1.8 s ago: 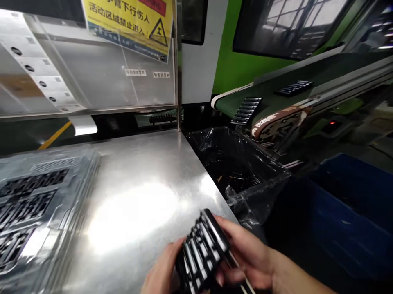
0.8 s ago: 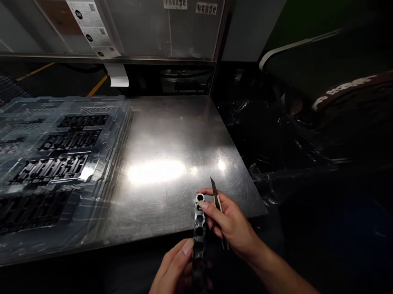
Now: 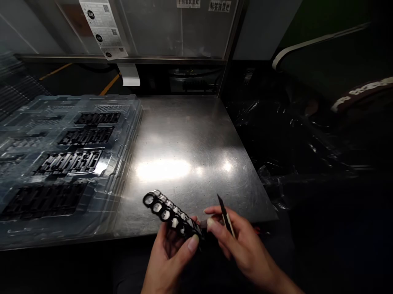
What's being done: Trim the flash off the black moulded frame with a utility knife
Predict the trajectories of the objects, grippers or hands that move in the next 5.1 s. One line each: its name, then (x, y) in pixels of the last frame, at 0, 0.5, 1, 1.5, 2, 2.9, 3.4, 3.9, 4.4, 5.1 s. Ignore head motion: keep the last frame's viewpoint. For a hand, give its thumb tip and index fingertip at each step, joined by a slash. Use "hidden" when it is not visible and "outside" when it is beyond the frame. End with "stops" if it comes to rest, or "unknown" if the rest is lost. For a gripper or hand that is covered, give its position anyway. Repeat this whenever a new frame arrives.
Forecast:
black moulded plastic frame: (173, 216) (183, 245) (192, 229) (193, 227) (193, 225) (196, 222) (194, 222) (191, 223) (189, 208) (193, 209)
utility knife: (227, 222) (238, 216) (226, 216) (216, 217) (215, 216) (217, 216) (224, 207) (211, 210) (206, 220) (208, 225)
right hand: (209, 221)/(204, 211) (221, 226)/(212, 220) (216, 200)/(218, 217) (214, 216)/(212, 222) (213, 215)/(214, 224) (221, 213)/(222, 223) (207, 208)/(219, 225) (193, 209)/(199, 218) (209, 224)/(206, 232) (210, 225)/(213, 235)

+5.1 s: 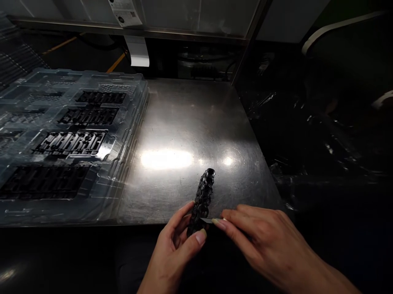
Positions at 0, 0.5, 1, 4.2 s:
black moulded plastic frame: (202, 203) (202, 201) (202, 202) (209, 179)
utility knife: (219, 221) (219, 220) (220, 217) (260, 178)
left hand: (204, 228)/(196, 204) (206, 228)/(198, 202) (206, 228)/(199, 201) (197, 201)/(181, 177)
right hand: (222, 222)/(223, 232) (224, 222)/(228, 229) (222, 217)/(236, 227) (240, 165)/(229, 152)

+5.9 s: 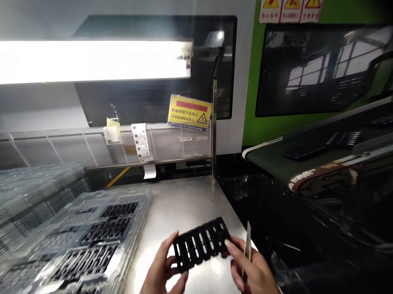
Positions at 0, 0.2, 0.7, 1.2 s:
black moulded plastic frame: (201, 243) (199, 250) (199, 258) (187, 236)
utility knife: (247, 252) (243, 268) (244, 274) (241, 275)
left hand: (185, 267)/(176, 234) (184, 272)/(175, 240) (185, 273)/(180, 250) (165, 241)/(179, 253)
right hand: (228, 238)/(224, 243) (225, 243)/(221, 248) (227, 248)/(230, 267) (228, 246)/(226, 265)

